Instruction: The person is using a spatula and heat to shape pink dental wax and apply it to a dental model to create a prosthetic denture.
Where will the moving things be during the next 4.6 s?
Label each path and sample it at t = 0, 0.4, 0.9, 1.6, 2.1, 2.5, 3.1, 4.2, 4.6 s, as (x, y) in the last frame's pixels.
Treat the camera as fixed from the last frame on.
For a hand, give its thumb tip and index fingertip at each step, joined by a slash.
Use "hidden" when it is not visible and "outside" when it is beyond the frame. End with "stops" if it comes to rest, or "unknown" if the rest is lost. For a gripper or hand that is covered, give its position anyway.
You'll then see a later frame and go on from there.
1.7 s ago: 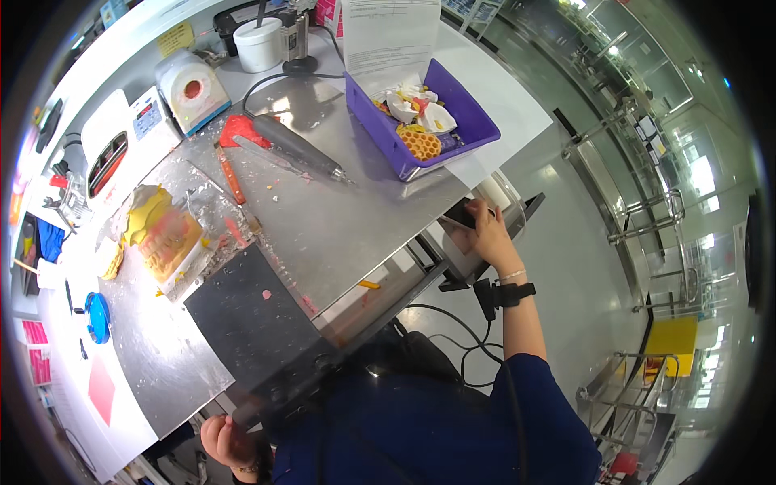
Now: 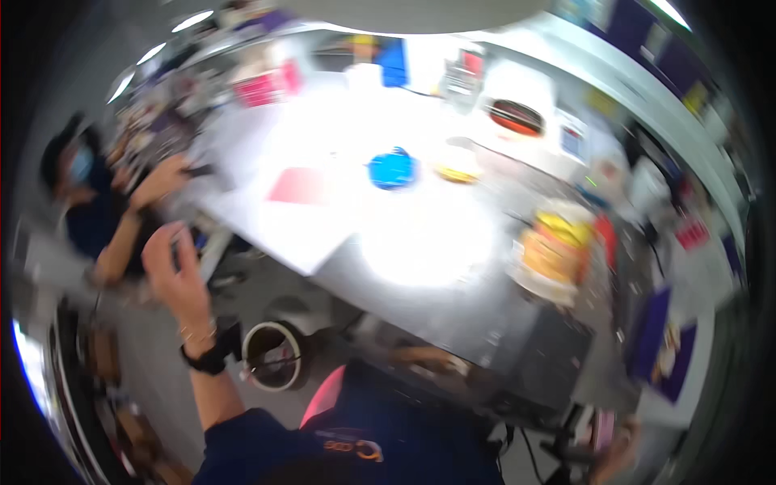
black-handled scraper: (209, 173) (209, 173) (253, 124) (459, 300) (469, 332) (462, 353) (480, 315) (473, 238) (479, 354)
left hand: (189, 230)/(186, 222) (216, 217)/(214, 195) (231, 160)/(234, 131) (319, 323)/(379, 294) (315, 330)/(379, 304) (305, 355)/(368, 325) (340, 304)/(401, 277) (378, 225)/(425, 198) (347, 327)/(408, 300)
right hand: (620, 412)/(624, 406) (639, 399)/(640, 384) (624, 410)/(629, 396) (609, 380)/(609, 365) (622, 392)/(619, 378) (633, 400)/(633, 385) (632, 416)/(637, 397) (621, 430)/(625, 413) (611, 433)/(615, 415)

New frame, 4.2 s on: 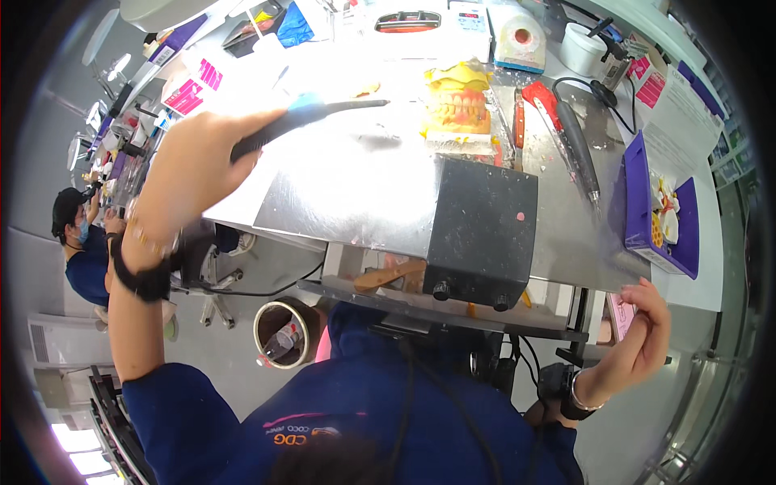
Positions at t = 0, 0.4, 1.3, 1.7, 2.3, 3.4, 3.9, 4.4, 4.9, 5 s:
black-handled scraper: (301, 116) (315, 208) (351, 326) (346, 328) (192, 63) hidden hidden hidden hidden hidden
dental model with denture on articulator: (458, 108) (458, 108) (458, 108) (458, 108) (458, 108) (458, 108) (458, 108) (451, 109) (463, 123) (462, 126)
wide workbench drawer: (412, 284) (412, 284) (412, 284) (421, 282) (421, 282) (393, 261) hidden hidden hidden hidden
left hand: (258, 151)/(289, 113) (256, 249)/(296, 204) (302, 346)/(326, 319) (299, 350)/(322, 315) (193, 85)/(189, 72) (375, 133)/(380, 68) (393, 47)/(415, 28) (404, 80)/(411, 43) (408, 203)/(424, 110) (417, 206)/(427, 108)
right hand: (634, 319)/(631, 294) (621, 326)/(617, 298) (443, 318)/(421, 298) (453, 317)/(444, 303) (536, 312)/(536, 311) (529, 86)/(511, 66) (500, 92)/(483, 62) (493, 95)/(498, 58) (496, 179)/(497, 101) (492, 185)/(491, 103)

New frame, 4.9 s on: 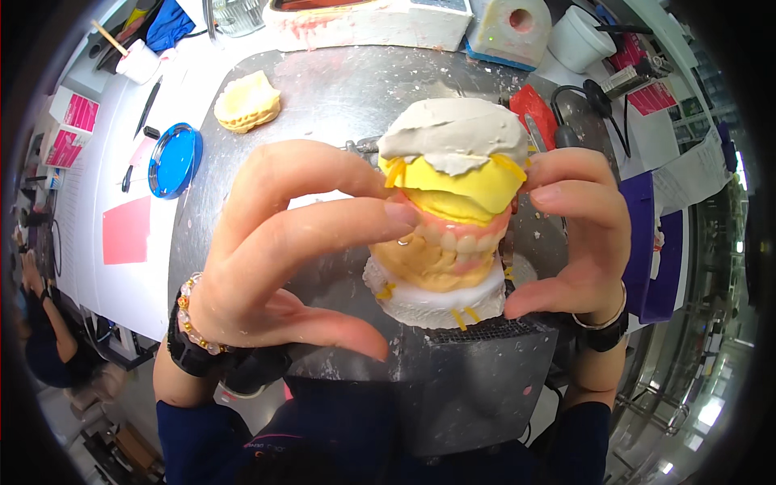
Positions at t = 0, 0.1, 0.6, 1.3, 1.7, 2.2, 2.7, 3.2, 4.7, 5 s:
dental model with denture on articulator: (446, 216) (442, 215) (437, 213) (441, 215) (442, 216) (435, 215) (418, 216) (412, 214) (443, 215) (438, 217)
left hand: (370, 369)/(382, 227) (381, 362)/(390, 221) (401, 310)/(407, 196) (400, 314)/(391, 206) (402, 305)/(399, 207) (400, 307)/(393, 211) (389, 307)/(365, 214) (379, 312)/(335, 218) (396, 346)/(369, 193) (387, 337)/(366, 183)
right hand: (496, 314)/(524, 197) (487, 318)/(512, 200) (476, 316)/(503, 194) (481, 314)/(493, 213) (478, 295)/(506, 206) (497, 225)/(495, 203) (520, 210)/(523, 166) (515, 215)/(516, 166) (477, 240)/(509, 107) (499, 238)/(521, 110)

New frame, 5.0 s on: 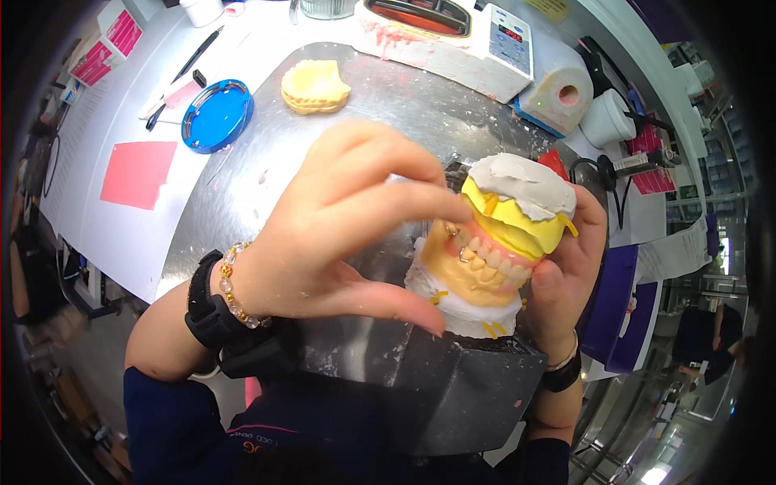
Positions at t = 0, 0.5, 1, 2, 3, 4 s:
left hand: (418, 339)/(454, 204) (424, 337)/(459, 218) (432, 328)/(469, 215) (419, 320)/(459, 211) (427, 316)/(460, 212) (417, 342)/(468, 209)

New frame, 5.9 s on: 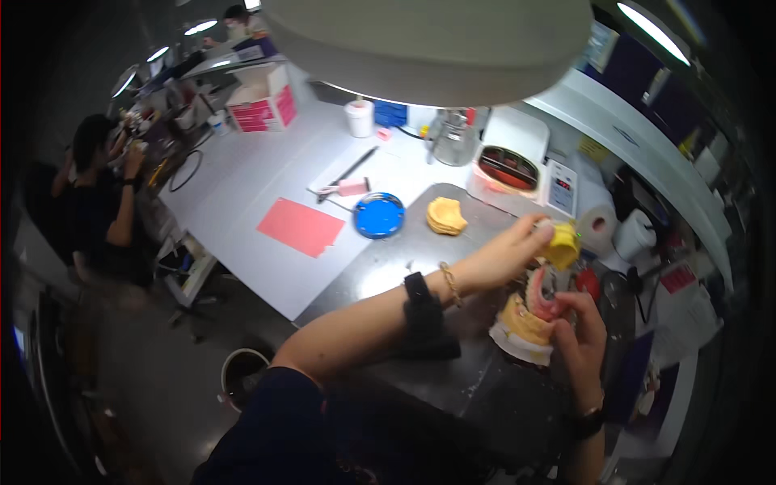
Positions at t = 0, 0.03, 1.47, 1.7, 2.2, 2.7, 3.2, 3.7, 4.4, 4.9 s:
dental model with denture on articulator: (537, 301) (534, 296) (543, 321) (543, 323) (538, 324) stops
left hand: (557, 236)/(559, 230) (546, 224)/(548, 222) (523, 338)/(539, 308) (515, 355)/(538, 308) (506, 364)/(540, 310) (511, 358)/(548, 308) (512, 358)/(548, 309) (503, 361)/(551, 305) (505, 359)/(538, 305) (493, 366)/(530, 307)
right hand: (559, 326)/(562, 310) (555, 320)/(554, 302) (567, 331)/(558, 318) (567, 332)/(560, 319) (534, 390)/(559, 312) (545, 377)/(562, 317) (551, 373)/(562, 320) (554, 370)/(559, 318) (552, 372)/(557, 318) (545, 368)/(554, 318)

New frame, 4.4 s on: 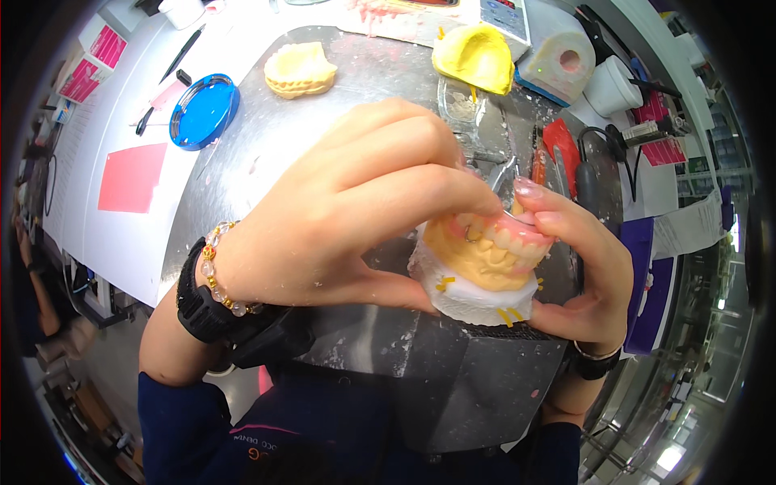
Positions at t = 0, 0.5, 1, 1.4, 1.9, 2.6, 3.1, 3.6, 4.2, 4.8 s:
dental model with denture on articulator: (484, 236) (482, 234) (487, 231) (488, 230) (483, 226) (497, 216) (501, 219) (496, 214) (504, 221) (502, 228)
left hand: (432, 313)/(477, 198) (416, 321)/(460, 203) (421, 303)/(475, 208) (412, 303)/(480, 217) (414, 292)/(483, 210) (409, 291)/(480, 223) (410, 298)/(479, 227) (415, 300)/(480, 216) (424, 303)/(474, 215) (417, 297)/(472, 216)
right hand: (522, 297)/(522, 216) (511, 296)/(517, 220) (511, 298)/(522, 216) (525, 312)/(549, 196) (574, 105)/(522, 70) (536, 292)/(564, 127) (552, 198)/(546, 117) (548, 152)/(548, 74) (547, 203)/(563, 85) (539, 268)/(549, 137)

